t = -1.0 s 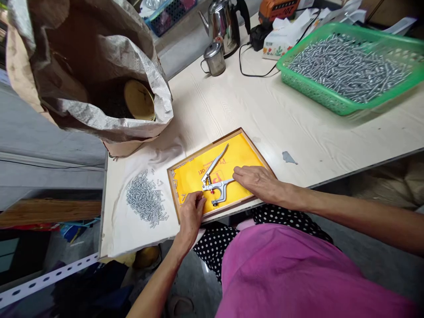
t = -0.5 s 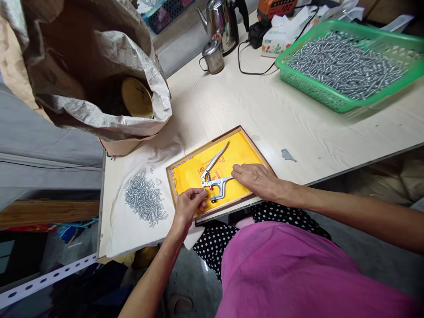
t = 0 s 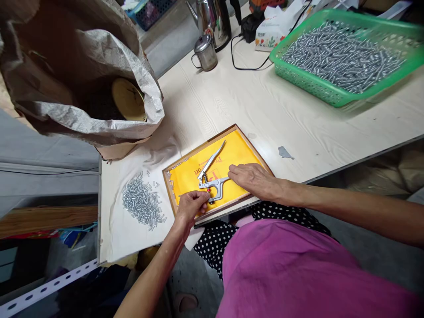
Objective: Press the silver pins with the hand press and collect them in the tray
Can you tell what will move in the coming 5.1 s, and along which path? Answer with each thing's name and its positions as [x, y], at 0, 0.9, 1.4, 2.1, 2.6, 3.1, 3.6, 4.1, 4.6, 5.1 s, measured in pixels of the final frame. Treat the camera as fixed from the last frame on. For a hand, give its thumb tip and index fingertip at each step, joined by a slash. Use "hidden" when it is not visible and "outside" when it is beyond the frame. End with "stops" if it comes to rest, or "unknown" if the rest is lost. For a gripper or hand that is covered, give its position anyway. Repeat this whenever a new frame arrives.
silver hand press pliers: [212, 181] [213, 182] [216, 180] [222, 177] [211, 183] stops
left hand: [216, 193]/[209, 199] [217, 194]/[210, 199] [221, 187]/[215, 178] [228, 176]/[225, 176] [208, 189]/[204, 198] [191, 207]/[191, 208] [153, 190]/[157, 189] [154, 188]/[158, 189] [207, 199]/[203, 197] [214, 197]/[208, 205]
right hand: [236, 177]/[234, 182] [227, 176]/[214, 157] [230, 178]/[225, 167] [231, 169]/[231, 171] [230, 175]/[231, 173] [229, 174]/[232, 176] [229, 174]/[232, 176] [229, 174]/[231, 175] stops

